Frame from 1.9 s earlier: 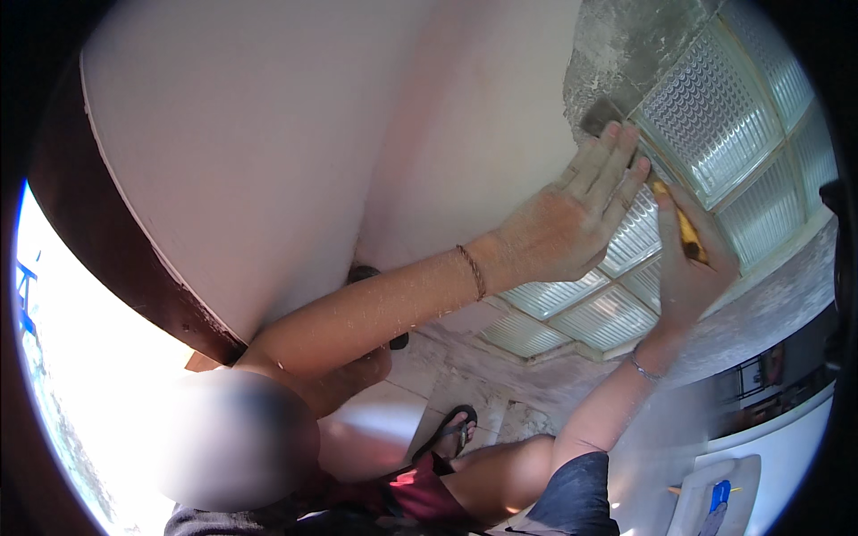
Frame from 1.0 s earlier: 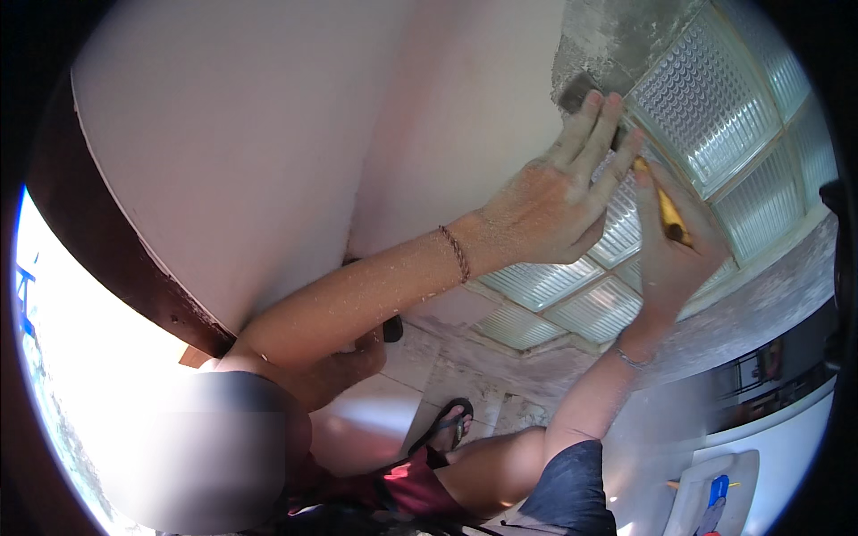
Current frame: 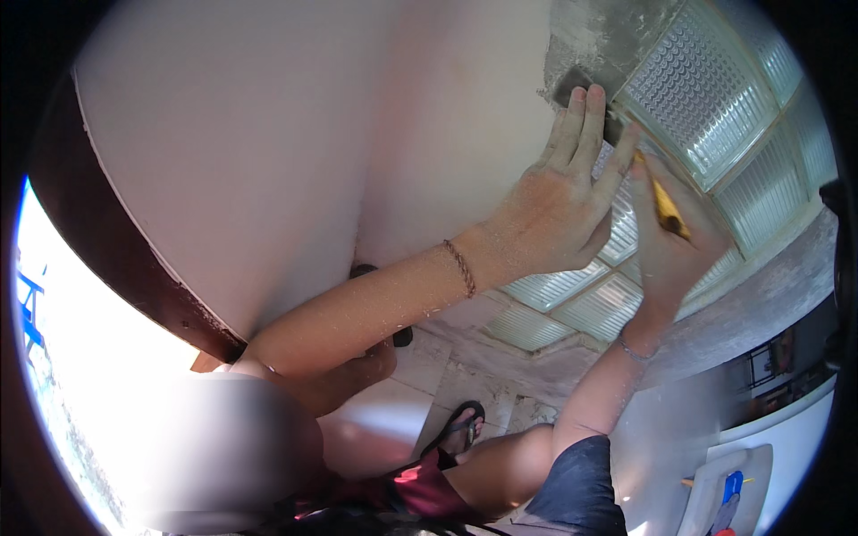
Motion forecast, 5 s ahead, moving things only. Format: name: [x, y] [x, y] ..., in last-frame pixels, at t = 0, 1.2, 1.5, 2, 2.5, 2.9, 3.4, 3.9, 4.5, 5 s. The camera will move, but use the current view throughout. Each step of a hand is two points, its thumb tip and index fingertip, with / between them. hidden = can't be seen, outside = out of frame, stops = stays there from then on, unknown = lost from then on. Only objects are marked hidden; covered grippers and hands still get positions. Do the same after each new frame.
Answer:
metal scraper with yellow handle: [634, 153] [617, 160] [607, 154] [605, 151] [601, 146] [606, 149] [584, 135] [592, 137] [579, 139] [588, 141]
left hand: [600, 209]/[627, 115] [601, 211]/[615, 144] [598, 207]/[614, 134] [595, 200]/[609, 136] [599, 194]/[606, 129] [603, 195]/[612, 124] [597, 185]/[594, 121] [597, 180]/[595, 119] [592, 185]/[588, 121] [592, 185]/[595, 123]
right hand: [629, 160]/[636, 143] [630, 180]/[637, 161] [624, 175]/[632, 155] [621, 173]/[628, 152] [613, 162]/[619, 141] [613, 167]/[621, 148] [595, 156]/[600, 137] [608, 156]/[612, 137] [591, 158]/[599, 140] [599, 156]/[606, 139]

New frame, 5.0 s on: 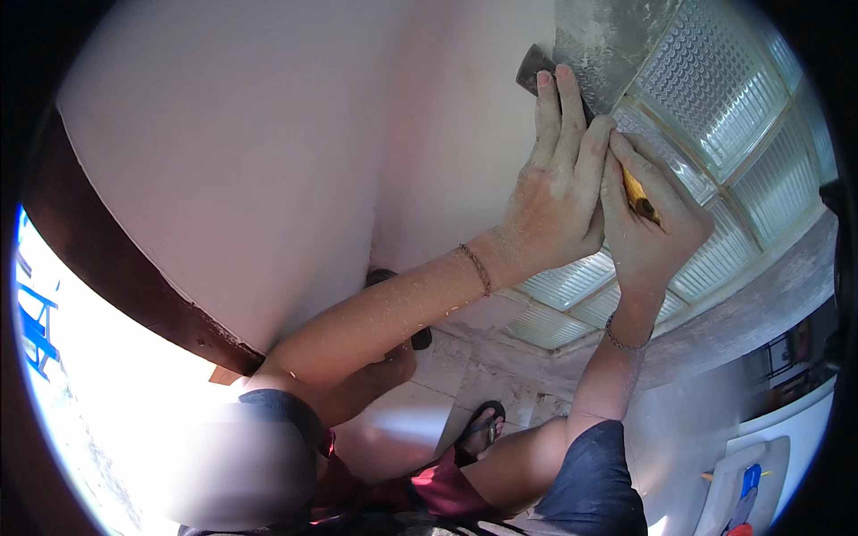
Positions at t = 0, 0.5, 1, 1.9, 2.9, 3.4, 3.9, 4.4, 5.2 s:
metal scraper with yellow handle: [601, 137] [597, 136] [588, 135] [584, 130] [581, 129] [612, 170] [582, 178] [564, 176] [555, 173]
left hand: [606, 183]/[606, 118] [607, 180]/[601, 118] [601, 175]/[596, 112] [607, 172]/[590, 110] [596, 165]/[578, 105] [618, 193]/[619, 155] [577, 173]/[598, 140] [561, 168]/[587, 144] [556, 168]/[581, 144]
right hand: [612, 152]/[619, 135] [607, 153]/[614, 133] [604, 150]/[609, 130] [593, 148]/[599, 128] [582, 137]/[588, 118] [617, 201]/[633, 167] [566, 215]/[598, 176] [545, 216]/[575, 179] [533, 209]/[563, 172]

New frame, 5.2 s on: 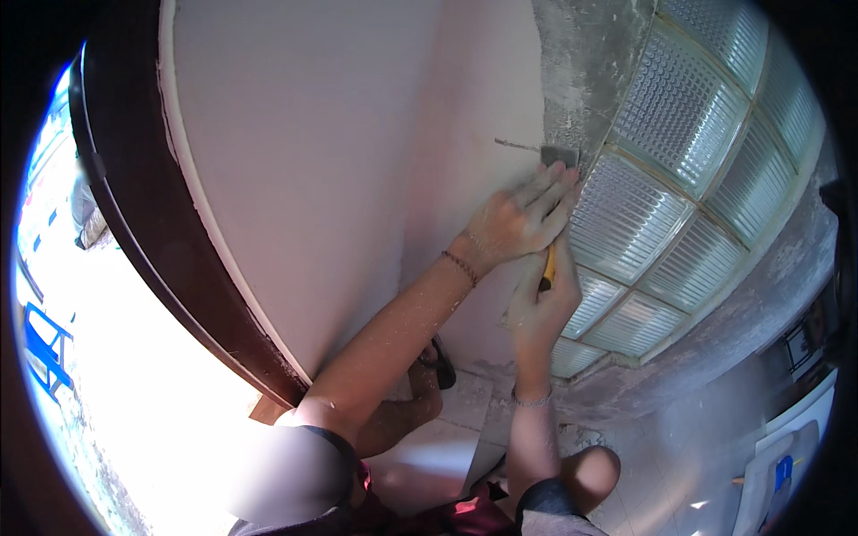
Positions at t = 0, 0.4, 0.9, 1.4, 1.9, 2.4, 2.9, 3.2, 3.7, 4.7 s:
left hand: [555, 214]/[573, 192] [551, 211]/[569, 186] [550, 217]/[562, 193] [549, 207]/[562, 189] [536, 219]/[537, 210] [546, 166]/[564, 193] [541, 166]/[553, 190] [540, 167]/[550, 201] [541, 168]/[552, 199] [547, 158]/[559, 194]
right hand: [539, 250]/[560, 217] [537, 248]/[557, 216] [530, 252]/[545, 225] [534, 241]/[547, 215] [552, 253]/[554, 240] [546, 242]/[544, 229] [526, 248]/[544, 218] [525, 251]/[541, 220] [529, 250]/[544, 217] [532, 245]/[551, 213]

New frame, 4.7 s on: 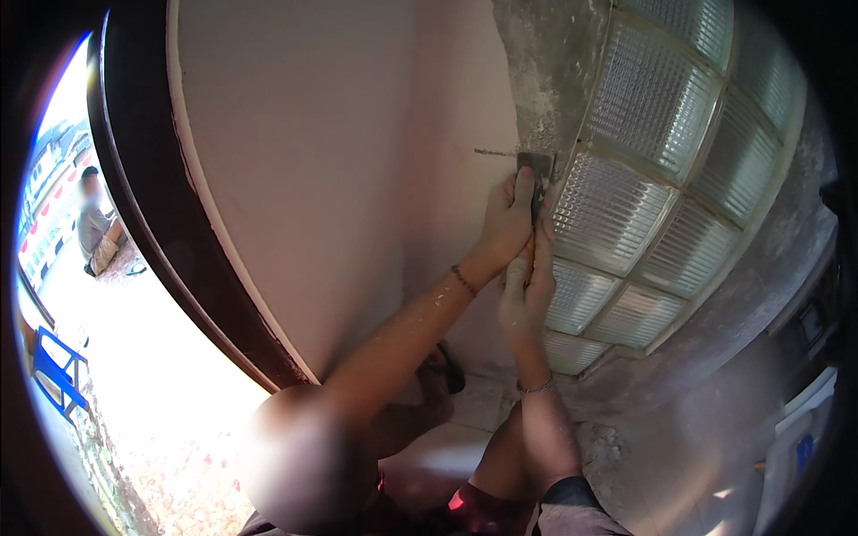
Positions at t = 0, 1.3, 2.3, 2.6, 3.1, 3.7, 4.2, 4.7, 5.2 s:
metal scraper with yellow handle: [532, 218] [532, 205] [533, 194] [538, 203] [538, 194] [540, 181] [536, 223] [530, 215] [528, 208]
left hand: [527, 162]/[542, 195] [525, 155]/[541, 184] [527, 151]/[545, 181] [529, 142]/[551, 175] [530, 136]/[551, 167] [529, 117]/[551, 148] [526, 173]/[547, 204] [522, 166]/[541, 200] [523, 160]/[540, 192]
right hand: [519, 245]/[536, 214] [519, 240]/[531, 209] [521, 230]/[535, 199] [530, 226]/[541, 195] [529, 219]/[542, 182] [532, 200]/[547, 162] [527, 252]/[540, 221] [517, 251]/[528, 221] [514, 243]/[528, 211]

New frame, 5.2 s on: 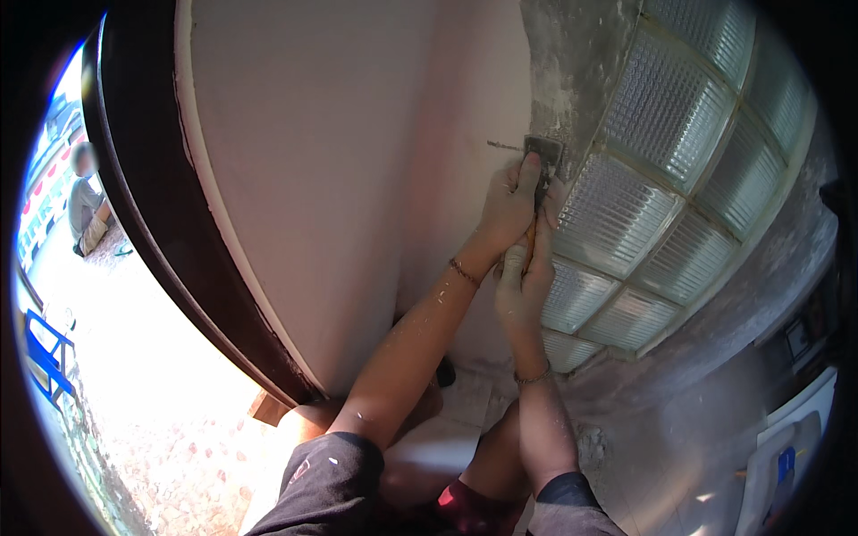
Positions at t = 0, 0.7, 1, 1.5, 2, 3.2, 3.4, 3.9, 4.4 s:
metal scraper with yellow handle: [535, 205] [538, 209] [536, 217] [531, 214] [533, 211] [544, 179] [547, 171] [551, 153] [554, 133]
left hand: [534, 155]/[548, 189] [531, 160]/[549, 196] [528, 168]/[547, 201] [531, 159]/[546, 195] [534, 155]/[549, 192] [536, 126]/[554, 157] [538, 119]/[558, 155] [536, 99]/[560, 134] [536, 79]/[564, 114]
right hand: [520, 239]/[534, 208] [525, 241]/[541, 210] [523, 251]/[537, 220] [517, 244]/[536, 210] [521, 235]/[537, 202] [534, 207]/[555, 167] [534, 205]/[551, 166] [542, 188]/[559, 146] [544, 167]/[560, 127]

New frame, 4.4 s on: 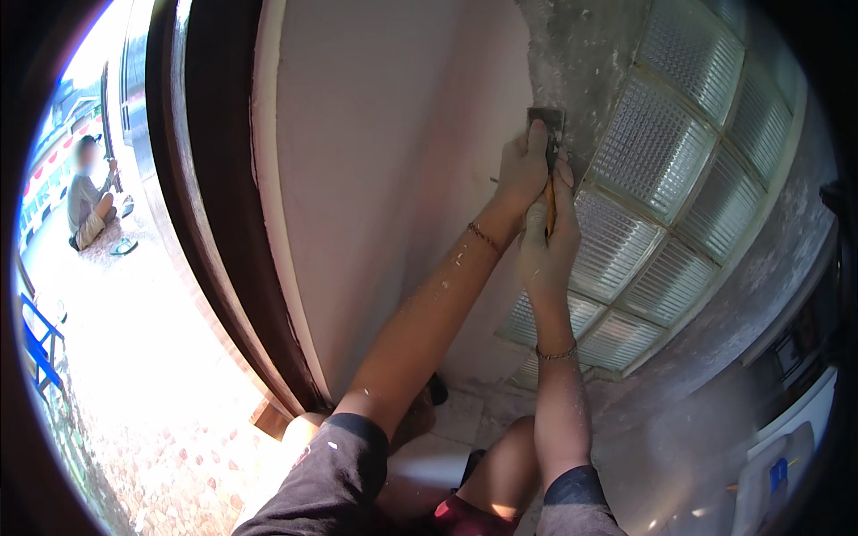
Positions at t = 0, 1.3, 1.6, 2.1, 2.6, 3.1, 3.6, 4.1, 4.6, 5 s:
metal scraper with yellow handle: [550, 173] [552, 127] [547, 123] [550, 108] [555, 105] [557, 90] [558, 83] [556, 76] [555, 65] [552, 36]
left hand: [537, 122]/[559, 155] [535, 79]/[562, 114] [530, 72]/[559, 105] [530, 61]/[559, 93] [533, 58]/[560, 92] [534, 44]/[554, 76] [532, 39]/[559, 68] [531, 30]/[549, 62] [524, 15]/[546, 42] [516, 1]/[546, 30]
right hand: [539, 204]/[555, 167] [542, 154]/[557, 117] [541, 144]/[553, 110] [544, 119]/[559, 89] [549, 119]/[562, 88] [551, 100]/[563, 67] [549, 96]/[561, 66] [547, 84]/[562, 54] [545, 68]/[559, 40] [541, 47]/[556, 20]

